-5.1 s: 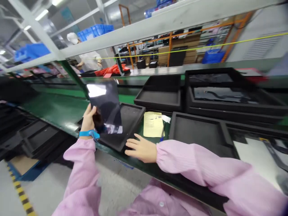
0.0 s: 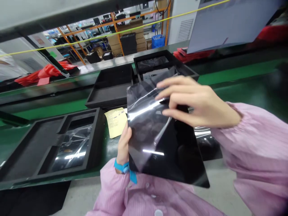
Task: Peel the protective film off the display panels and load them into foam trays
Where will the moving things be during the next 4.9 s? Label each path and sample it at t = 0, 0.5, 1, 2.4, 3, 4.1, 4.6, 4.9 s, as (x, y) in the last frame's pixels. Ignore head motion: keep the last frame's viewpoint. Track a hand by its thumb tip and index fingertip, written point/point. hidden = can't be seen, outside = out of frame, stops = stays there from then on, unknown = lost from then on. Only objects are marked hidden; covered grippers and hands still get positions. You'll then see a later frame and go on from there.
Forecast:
black display panel with clear film: (164, 132) (170, 124) (175, 117) (154, 147) (165, 150) (164, 149) (167, 144) (161, 143)
right hand: (167, 112)/(178, 115) (168, 80)/(181, 89) (173, 82)/(182, 91) (172, 119)/(176, 124) (202, 82)/(182, 109) (186, 108)/(187, 126) (182, 127)/(184, 132) (178, 108)/(190, 129)

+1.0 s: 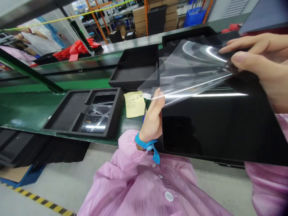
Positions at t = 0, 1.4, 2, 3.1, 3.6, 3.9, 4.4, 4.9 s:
black display panel with clear film: (216, 105) (175, 133) (198, 136) (194, 136) (214, 127) (200, 127) (185, 134) (185, 134)
right hand: (233, 57)/(242, 71) (233, 99)/(230, 109) outside/(252, 89) (259, 88)/(246, 114) (243, 112)/(243, 118) (238, 89)/(245, 119) (240, 131)/(248, 149) (241, 122)/(251, 149)

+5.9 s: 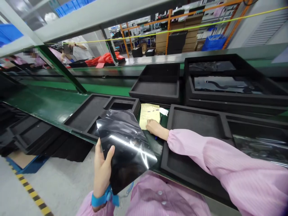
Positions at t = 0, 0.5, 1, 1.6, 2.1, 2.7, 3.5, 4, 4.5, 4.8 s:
black display panel with clear film: (126, 147) (141, 146) (169, 147) (183, 151) (196, 148) (192, 145) (176, 145) (157, 124) (151, 86) (149, 87)
yellow sheet of red stickers: (149, 115) (162, 93) (187, 116) (188, 150) (203, 169) (199, 171) (180, 171) (139, 142) (123, 143) (124, 142)
left hand: (113, 144)/(101, 134) (130, 139)/(133, 138) (151, 139)/(158, 133) (175, 148)/(177, 145) (175, 151)/(184, 147) (175, 153)/(184, 162) (155, 149)/(157, 159) (117, 133)/(120, 133) (105, 141)/(107, 139) (107, 142)/(111, 140)
right hand: (146, 130)/(148, 126) (170, 101)/(169, 105) (203, 133)/(195, 128) (197, 156)/(185, 143) (184, 149)/(178, 140) (187, 153)/(186, 159) (203, 112)/(203, 120) (160, 107)/(160, 107) (146, 79)/(148, 80) (154, 94)/(156, 92)

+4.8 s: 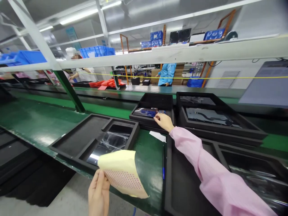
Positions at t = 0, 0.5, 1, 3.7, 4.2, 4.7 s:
black display panel with clear film: (148, 113) (149, 108) (150, 104) hidden hidden hidden
yellow sheet of red stickers: (122, 173) (123, 182) (130, 175) (150, 148) stops
black foam tray: (154, 107) (149, 92) (151, 105) (126, 116) (138, 113) (146, 102)
left hand: (105, 171)/(107, 170) (102, 180)/(105, 177) (112, 173)/(114, 170) (125, 129)/(122, 127) (134, 126)/(130, 124) (133, 125)/(131, 122)
right hand: (153, 119)/(154, 118) (158, 97)/(161, 94) (158, 110)/(160, 107) unknown

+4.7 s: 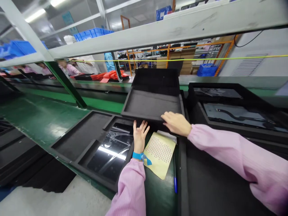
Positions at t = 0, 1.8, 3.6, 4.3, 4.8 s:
black foam tray: (154, 97) (177, 107) stops

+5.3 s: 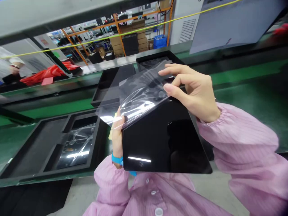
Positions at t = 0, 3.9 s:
black display panel with clear film: (163, 126) (39, 141)
left hand: (123, 117)/(123, 108) (9, 147)/(7, 149)

